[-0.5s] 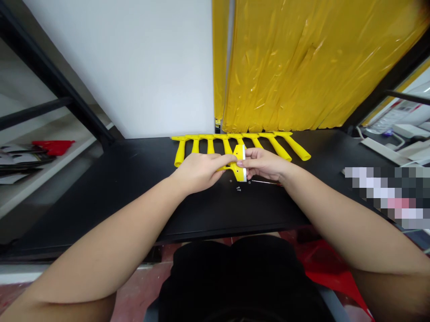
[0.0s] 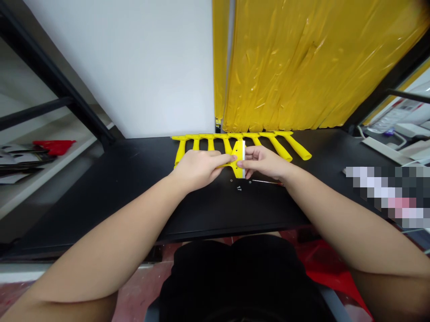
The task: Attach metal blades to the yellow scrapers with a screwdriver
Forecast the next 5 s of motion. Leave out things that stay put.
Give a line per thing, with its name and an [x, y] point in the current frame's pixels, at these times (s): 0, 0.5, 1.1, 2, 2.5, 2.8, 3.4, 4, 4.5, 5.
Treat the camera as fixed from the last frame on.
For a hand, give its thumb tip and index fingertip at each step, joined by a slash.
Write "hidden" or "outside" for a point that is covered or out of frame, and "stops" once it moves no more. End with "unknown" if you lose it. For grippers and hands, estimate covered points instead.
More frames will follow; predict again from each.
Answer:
yellow scraper with metal blade: [230, 164] [227, 162] [224, 162] [226, 162] [226, 161] [213, 149] [215, 155] [230, 169] [230, 170] [234, 167]
small metal nut: [231, 181] [231, 181] [231, 181] [231, 181] [231, 181] [231, 181] [241, 163] [238, 159] hidden hidden
left hand: [222, 166]/[232, 160] [220, 165]/[230, 158] [217, 164]/[227, 157] [220, 164]/[229, 158] [219, 164]/[228, 156] [209, 156]/[218, 144] [210, 160]/[219, 150] [221, 172]/[234, 168] [222, 172]/[235, 167] [226, 172]/[241, 171]
right hand: [235, 168]/[233, 164] [241, 159]/[245, 166] [253, 184]/[251, 185] [234, 169]/[242, 158] [233, 171]/[233, 156] [240, 173]/[235, 171] [242, 165]/[243, 165] [235, 161]/[241, 156] [237, 160]/[240, 151] [237, 157]/[241, 151]

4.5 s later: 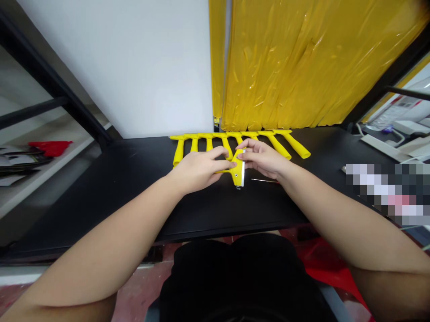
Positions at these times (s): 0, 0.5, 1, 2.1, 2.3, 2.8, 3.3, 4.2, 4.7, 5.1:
yellow scraper with metal blade: [228, 169] [232, 166] [231, 164] [204, 164] [205, 165] [206, 165] [209, 169] [204, 167] stops
small screwdriver: [269, 181] [269, 181] [269, 181] [269, 181] [269, 181] [269, 181] [269, 181] [273, 181] [252, 148] [245, 153]
small silver screw: [238, 187] [238, 187] [238, 187] [239, 163] [241, 153] [242, 152] [239, 155] hidden hidden hidden
left hand: [221, 172]/[234, 167] [225, 172]/[239, 170] [222, 172]/[238, 173] [219, 150]/[212, 142] [221, 154]/[215, 145] [218, 155]/[217, 143] [227, 159]/[218, 148] [220, 150]/[211, 141] [220, 150]/[211, 143] [219, 152]/[211, 145]
right hand: [236, 159]/[239, 150] [236, 156]/[240, 150] [238, 152]/[237, 149] [239, 166]/[239, 167] [239, 158]/[241, 154] [242, 153]/[242, 152] [238, 156]/[240, 154] [267, 184]/[273, 182] [246, 153]/[249, 152] [243, 159]/[248, 158]

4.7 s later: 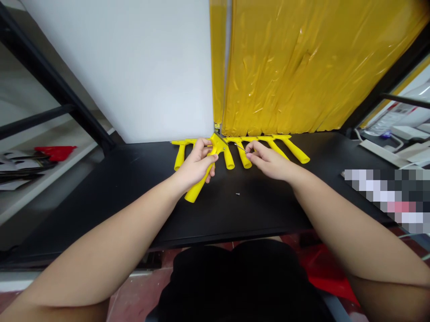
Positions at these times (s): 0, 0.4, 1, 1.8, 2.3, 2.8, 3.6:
right hand: [246, 158]/[249, 158] [243, 164]/[248, 163] [244, 162]/[246, 160] [246, 145]/[248, 160] [242, 153]/[248, 151] stops

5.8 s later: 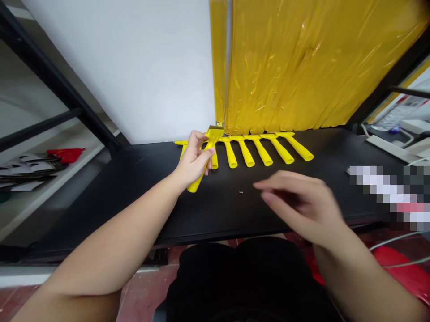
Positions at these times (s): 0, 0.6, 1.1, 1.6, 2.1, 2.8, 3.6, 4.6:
yellow scraper with metal blade: [205, 161] [205, 167] [210, 174] [212, 179] [206, 172] stops
small screwdriver: hidden [240, 173] [242, 162] [244, 153] [245, 145] [244, 150] [243, 149] [245, 146]
small silver screw: [241, 191] [235, 168] [230, 148] [229, 154] hidden hidden hidden hidden
left hand: [216, 151]/[205, 144] [218, 151]/[210, 143] [227, 161]/[221, 153] [231, 166]/[223, 158] [221, 157]/[213, 149] stops
right hand: [259, 195]/[249, 190] [242, 172]/[240, 176] [232, 150]/[231, 149] [229, 156]/[231, 154] [239, 154]/[243, 150] [241, 153]/[245, 151] [242, 154]/[247, 152] [243, 151]/[248, 150]

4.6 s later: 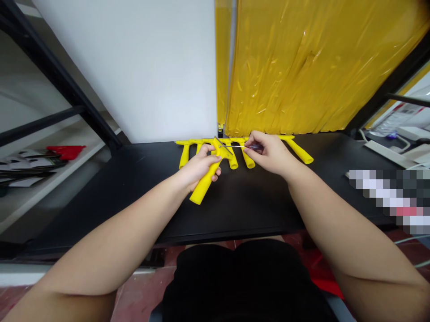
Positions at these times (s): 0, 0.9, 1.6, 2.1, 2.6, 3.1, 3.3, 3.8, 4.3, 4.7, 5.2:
yellow scraper with metal blade: [208, 174] [208, 175] [207, 173] [206, 172] [206, 170] [205, 168] [205, 169] [204, 164] [203, 155] [204, 151] [203, 146]
small screwdriver: [246, 147] [245, 146] [243, 144] [242, 145] [242, 143] [242, 144] [240, 145] [242, 145] [240, 143] [237, 144] [237, 144]
left hand: [222, 158]/[216, 150] [221, 157]/[215, 150] [219, 156]/[213, 149] [220, 155]/[213, 148] [218, 154]/[211, 147] [217, 153]/[210, 148] [217, 154]/[210, 148] [217, 154]/[213, 143] [216, 150]/[214, 137] [215, 149]/[212, 134] [212, 149]/[205, 135]
right hand: [245, 152]/[249, 151] [244, 150]/[246, 150] [245, 150]/[248, 150] [242, 140]/[248, 149] [243, 145]/[245, 149] [242, 141]/[247, 152] [240, 145]/[245, 150] [239, 148]/[245, 148] [240, 146]/[246, 146] [236, 146]/[243, 154] [240, 143]/[249, 155]

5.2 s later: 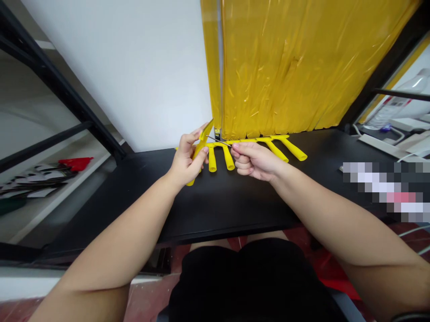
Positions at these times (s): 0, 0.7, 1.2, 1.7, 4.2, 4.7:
yellow scraper with metal blade: [200, 150] [168, 158] [163, 164] [166, 167] [168, 162] [168, 162]
small screwdriver: [228, 146] [251, 133] [251, 134] [253, 131] hidden hidden
left hand: [207, 153]/[200, 140] [171, 143]/[171, 139] [168, 155]/[167, 150] [177, 150]/[172, 150] [174, 149]/[174, 145] [175, 151]/[175, 148]
right hand: [230, 144]/[241, 155] [248, 130]/[249, 140] [248, 134]/[248, 143] [251, 132]/[250, 140] unknown

